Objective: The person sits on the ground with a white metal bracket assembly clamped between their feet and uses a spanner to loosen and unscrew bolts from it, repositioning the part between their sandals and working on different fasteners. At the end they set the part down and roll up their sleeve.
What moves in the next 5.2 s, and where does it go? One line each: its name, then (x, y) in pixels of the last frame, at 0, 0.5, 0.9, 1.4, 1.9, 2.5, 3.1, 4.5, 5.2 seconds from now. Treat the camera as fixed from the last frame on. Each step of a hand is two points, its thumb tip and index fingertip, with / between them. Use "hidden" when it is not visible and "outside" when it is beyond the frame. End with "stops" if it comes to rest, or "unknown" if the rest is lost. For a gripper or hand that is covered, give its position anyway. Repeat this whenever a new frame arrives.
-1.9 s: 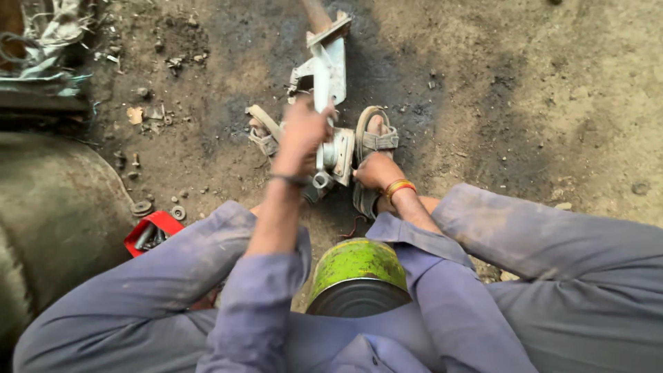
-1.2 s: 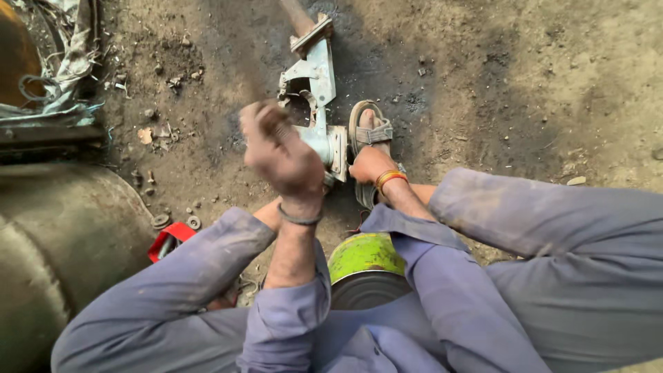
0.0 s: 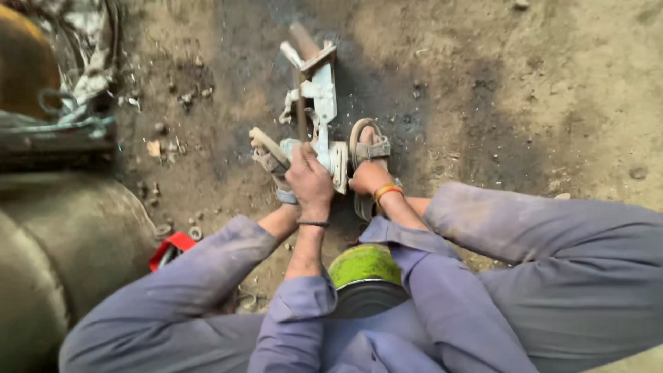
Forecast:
long steel ring spanner: (300, 109) (322, 141) (310, 117) (321, 138) (334, 117) (331, 139) (315, 122) (347, 204) (337, 187)
left hand: (312, 150)/(313, 154) (324, 156)/(324, 166) (314, 149)/(316, 148) (317, 145)/(319, 157) (327, 152)/(328, 156) (334, 151)/(334, 162) (320, 156)/(324, 154) (346, 195)/(349, 191) (330, 182)/(341, 192)
right hand: (353, 181)/(362, 180) (353, 182)/(362, 179) (352, 180)/(363, 177) (353, 178)/(362, 177) (356, 180)/(366, 179) (357, 178)/(366, 177) (359, 175)/(368, 177) (360, 171)/(371, 175) (366, 167)/(371, 169)

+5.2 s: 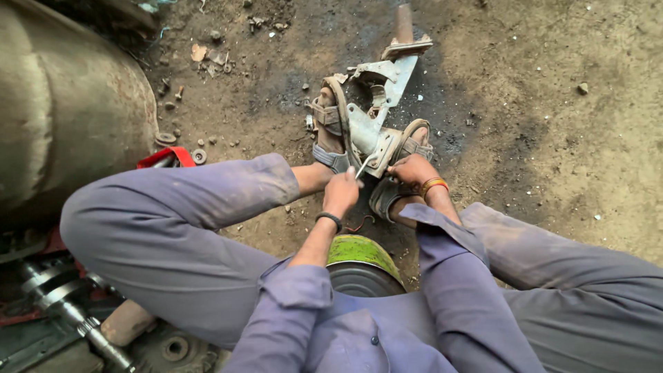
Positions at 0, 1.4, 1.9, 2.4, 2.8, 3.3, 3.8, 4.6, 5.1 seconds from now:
long steel ring spanner: (358, 174) (363, 191) hidden hidden hidden hidden (393, 103) (430, 101) (370, 142)
left hand: (355, 166)/(359, 181) (361, 197)/(356, 221) (419, 160)/(426, 161) (426, 166)/(422, 158) (458, 95)/(444, 84) (434, 70)/(418, 58) (397, 110)/(391, 111) (380, 165)/(402, 158) (375, 145)/(379, 145)
right hand: (388, 169)/(391, 174) (389, 175)/(398, 184) (380, 180)/(387, 187) (369, 176)/(369, 180) (369, 178)/(365, 176) (381, 182)/(374, 175) (378, 167)/(375, 173) (375, 162)/(375, 171) (390, 162)/(385, 167)

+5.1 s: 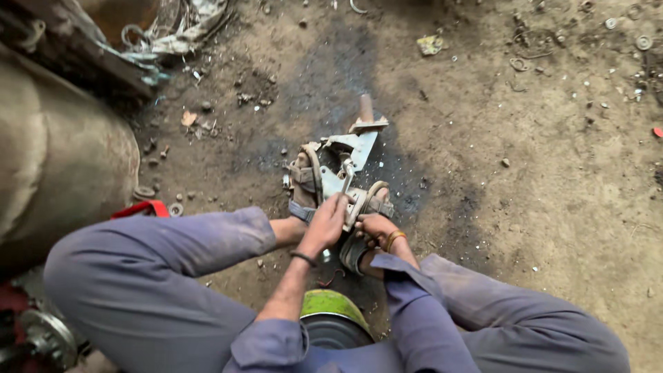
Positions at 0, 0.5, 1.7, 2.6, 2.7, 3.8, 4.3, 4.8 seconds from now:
long steel ring spanner: (339, 202) (331, 232) (336, 244) (363, 213) (367, 208) hidden (308, 247) (315, 242)
left hand: (343, 204)/(347, 205) (329, 223)/(333, 240) (355, 262)/(337, 264) (415, 205)/(411, 186) (423, 186)/(417, 166) (392, 186)/(386, 188) (297, 279)/(292, 277) (312, 250)/(312, 261)
right hand: (357, 220)/(352, 225) (358, 224)/(354, 226) (355, 231)/(364, 236) (349, 240)/(350, 251) (346, 244)/(348, 256) (323, 241)/(318, 239) (325, 236)/(321, 227) (333, 227)/(320, 230)

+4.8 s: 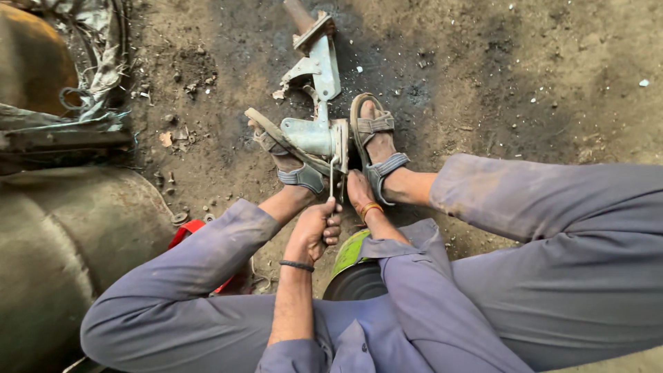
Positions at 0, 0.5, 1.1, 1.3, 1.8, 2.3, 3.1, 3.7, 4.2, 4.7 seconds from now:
long steel ring spanner: (331, 191) (337, 191) (300, 184) (319, 180) (328, 182) (331, 182) (328, 197) (325, 164) (318, 186) (333, 186)
short steel spanner: hidden hidden hidden hidden hidden hidden (345, 196) (347, 185) (348, 176) (361, 169)
left hand: (332, 199)/(337, 210) (341, 176)/(345, 178) (303, 170)/(302, 182) (311, 178)/(318, 197) (323, 176)/(330, 193) (326, 179)/(333, 196) (328, 208)/(330, 233) (315, 149)/(316, 146) (313, 179)/(314, 205) (331, 175)/(336, 201)
right hand: (349, 163)/(341, 170) (341, 165)/(334, 180) (338, 164)/(336, 173) (347, 162)/(345, 182) (354, 172)/(353, 186) (358, 169)/(354, 187) (337, 202)/(340, 209) (333, 191)/(336, 199) (341, 189)/(344, 198) (351, 182)/(358, 190)

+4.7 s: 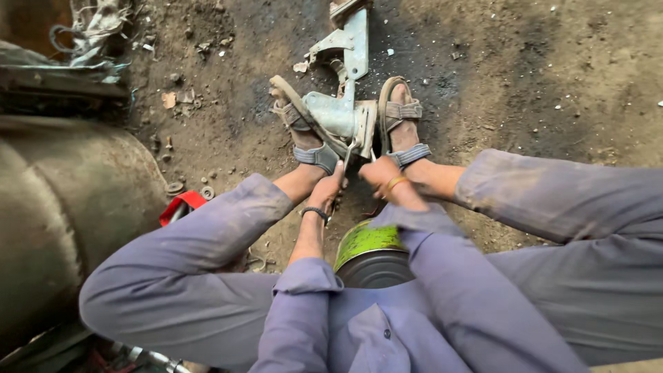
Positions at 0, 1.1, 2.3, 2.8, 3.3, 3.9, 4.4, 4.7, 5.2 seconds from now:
long steel ring spanner: (343, 171) (379, 186) (344, 164) (348, 167) (345, 175) (372, 165) (319, 160) (331, 180) (344, 164)
short steel spanner: (373, 157) hidden (376, 156) (378, 159) (367, 176) (356, 177) (346, 178) (347, 176) (377, 152)
left hand: (343, 159)/(344, 187) (367, 163)/(365, 169) (337, 159)/(341, 183) (344, 161)/(348, 183) (345, 174)/(346, 199) (357, 146)/(356, 153) (319, 146)/(318, 144) (324, 169)/(333, 185) (337, 165)/(339, 183)
right hand: (361, 169)/(367, 178) (362, 172)/(367, 181) (363, 176)/(378, 183) (364, 174)/(372, 181) (360, 186)/(365, 189) (371, 164)/(375, 171) (335, 173)/(341, 180) (334, 177)/(339, 182) (368, 167)/(382, 170)

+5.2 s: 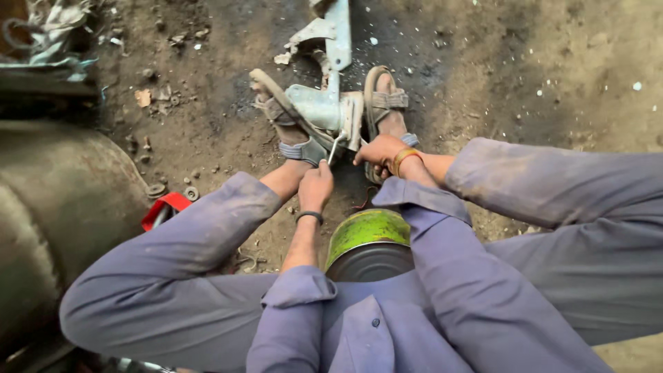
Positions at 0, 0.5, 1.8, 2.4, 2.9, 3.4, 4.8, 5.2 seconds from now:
long steel ring spanner: (330, 159) (332, 162) (338, 182) (341, 181) (379, 86) hidden (294, 127) (278, 185)
short steel spanner: (364, 145) (363, 151) (346, 172) (331, 185) (328, 186) (324, 188) (329, 170) (346, 160)
left hand: (324, 160)/(327, 177) (327, 161)/(332, 180) (346, 196)/(329, 189) (365, 224)/(353, 217) (399, 79)/(381, 54) (342, 23)/(308, 2) (305, 134)/(308, 131) (286, 186)/(318, 181)
right hand: (356, 161)/(370, 163) (353, 172)/(363, 167) (334, 175)/(340, 185) (312, 177)/(322, 185) (345, 157)/(350, 166) (328, 176)/(333, 183) (319, 171)/(320, 177) (329, 166)/(329, 176)

